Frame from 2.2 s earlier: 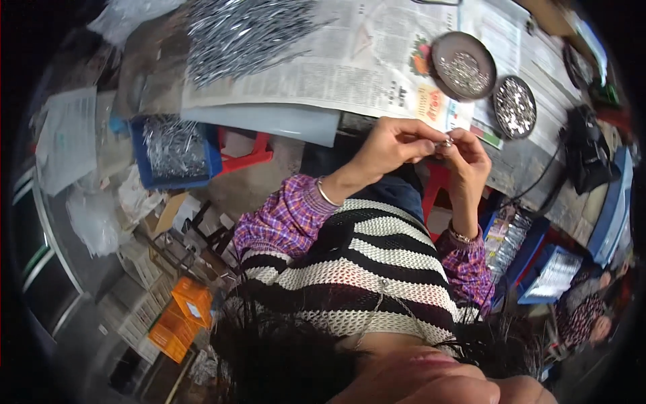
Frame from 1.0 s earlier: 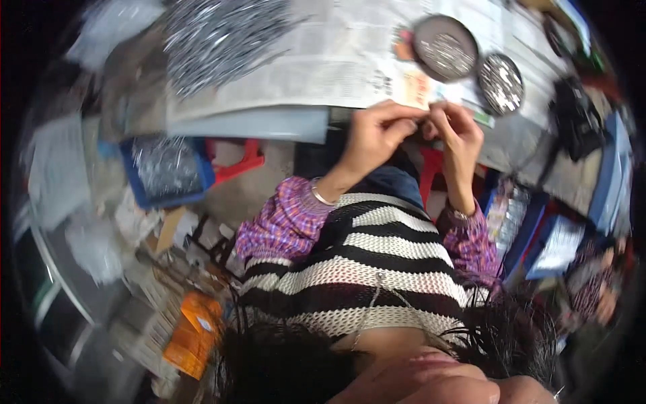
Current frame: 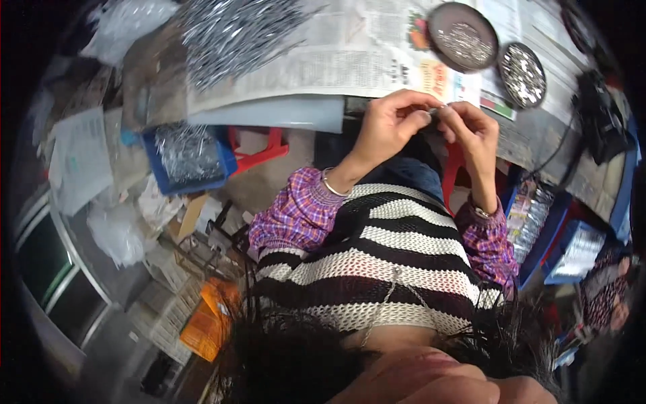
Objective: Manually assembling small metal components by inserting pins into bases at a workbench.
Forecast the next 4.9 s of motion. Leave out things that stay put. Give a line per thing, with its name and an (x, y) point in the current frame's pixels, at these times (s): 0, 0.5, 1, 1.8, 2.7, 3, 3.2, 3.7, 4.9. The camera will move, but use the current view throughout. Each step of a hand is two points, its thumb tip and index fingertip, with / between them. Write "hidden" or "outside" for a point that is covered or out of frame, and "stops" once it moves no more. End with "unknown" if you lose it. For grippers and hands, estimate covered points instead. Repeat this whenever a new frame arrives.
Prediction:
slim metal tool handle: (434, 112) (385, 99) (335, 91) (406, 77) (415, 81) stops
slim metal tool handle: hidden hidden hidden (296, 47) (361, 61) (445, 100) (463, 111) (461, 121) (455, 124)
left hand: (427, 116)/(436, 106) (322, 108)/(317, 111) (336, 91)/(335, 91) (288, 56)/(291, 47) (364, 66)/(366, 59) (445, 96)/(450, 89) (440, 50)/(451, 41) (439, 39)/(441, 36) (429, 30)/(434, 27)
right hand: (445, 111)/(441, 114) (444, 112)/(440, 113) (443, 110)/(439, 111) (433, 92)/(426, 76) (424, 104)/(424, 79) (444, 114)/(440, 99) (460, 121)/(451, 102) (461, 128)/(447, 110) (458, 127)/(444, 113)

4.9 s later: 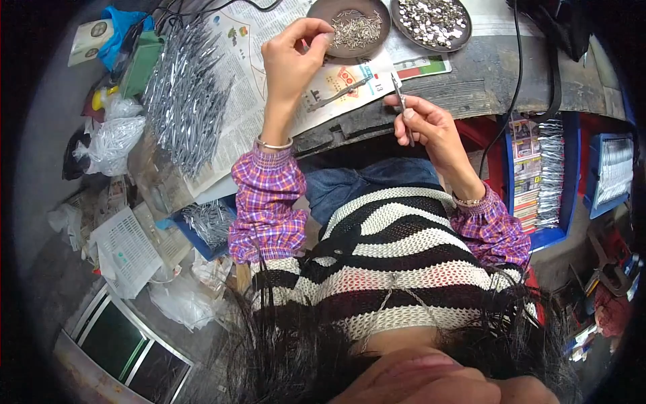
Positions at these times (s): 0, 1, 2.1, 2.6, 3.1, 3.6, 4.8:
slim metal tool handle: (403, 109) (389, 121) (370, 114) (345, 104) (354, 97) (382, 104) (385, 112)
tiny metal pin: (332, 33) (375, 95) hidden hidden hidden hidden hidden
small shiny metal plate: hidden hidden hidden hidden (441, 52) (388, 97) (391, 104)
left hand: (325, 37)/(328, 31) (372, 99)/(372, 91) (355, 104)/(357, 97) (339, 108)/(343, 100) (351, 104)/(349, 92) (373, 113)/(376, 96) (380, 121)/(385, 107)
right hand: (405, 111)/(388, 104) (393, 120)/(374, 116) (394, 123)/(383, 106) (457, 60)/(452, 45) (445, 56)/(446, 51) (392, 108)/(390, 105) (393, 111)/(390, 103)

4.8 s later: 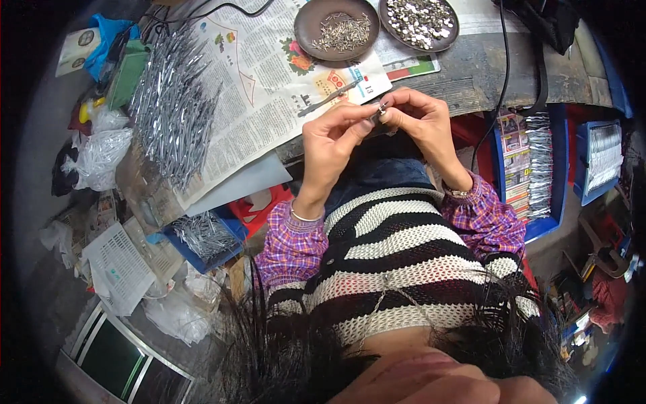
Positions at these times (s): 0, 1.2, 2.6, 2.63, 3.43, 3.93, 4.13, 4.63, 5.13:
slim metal tool handle: (376, 115) (369, 110) (268, 169) (273, 164) (295, 106) (310, 74) (303, 72) (303, 70) (336, 80)
left hand: (372, 125)/(376, 111) (365, 119)/(368, 106) (267, 171)/(263, 173) (266, 171)/(263, 173) (283, 102)/(282, 100) (304, 76)/(305, 76) (299, 73)/(301, 70) (300, 74)/(301, 68) (325, 84)/(329, 70)
right hand: (384, 114)/(381, 106) (374, 110)/(374, 96) (388, 106)/(386, 112) (387, 106)/(385, 112) (380, 111)/(383, 111) (366, 94)/(371, 96) (360, 93)/(364, 93) (359, 100)/(364, 100) (356, 95)/(357, 92)

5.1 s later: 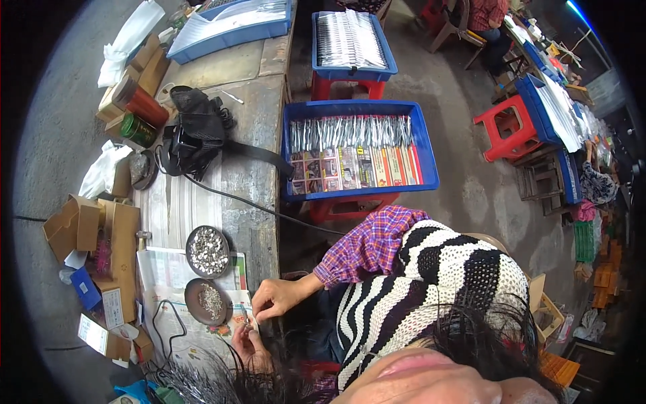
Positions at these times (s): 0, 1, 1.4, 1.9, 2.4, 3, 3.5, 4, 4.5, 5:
slim metal tool handle: (248, 326) (251, 320) (252, 319) (253, 319) (253, 319) (253, 318) (256, 317) (250, 310) stops
left hand: (251, 333)/(241, 325) (255, 328)/(247, 321) (257, 327)/(248, 320) (256, 327)/(247, 320) (256, 327)/(247, 320) (256, 326)/(247, 319) (257, 325)/(247, 318) (249, 324)/(241, 318) (245, 320)/(237, 314) (249, 330)/(240, 324)
right hand: (261, 322)/(260, 318) (258, 318)/(258, 315) (259, 317)/(259, 315) (259, 317)/(259, 315) (259, 317)/(259, 315) (259, 318)/(259, 314) (261, 316)/(261, 312) (262, 304)/(261, 301) stops

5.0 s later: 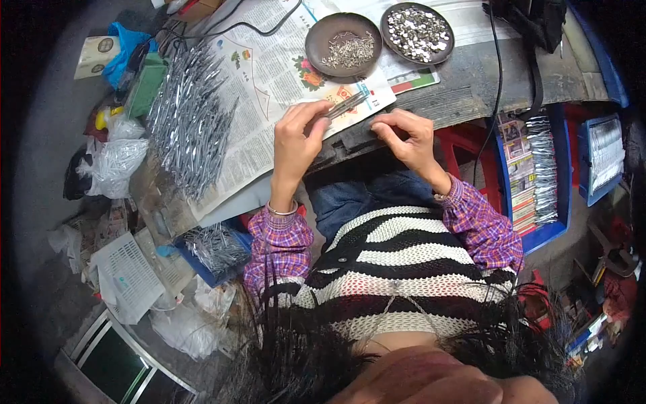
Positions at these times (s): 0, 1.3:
left hand: (323, 120)/(326, 106) (192, 192)/(185, 188)
right hand: (375, 127)/(376, 124) (396, 116)/(390, 115)

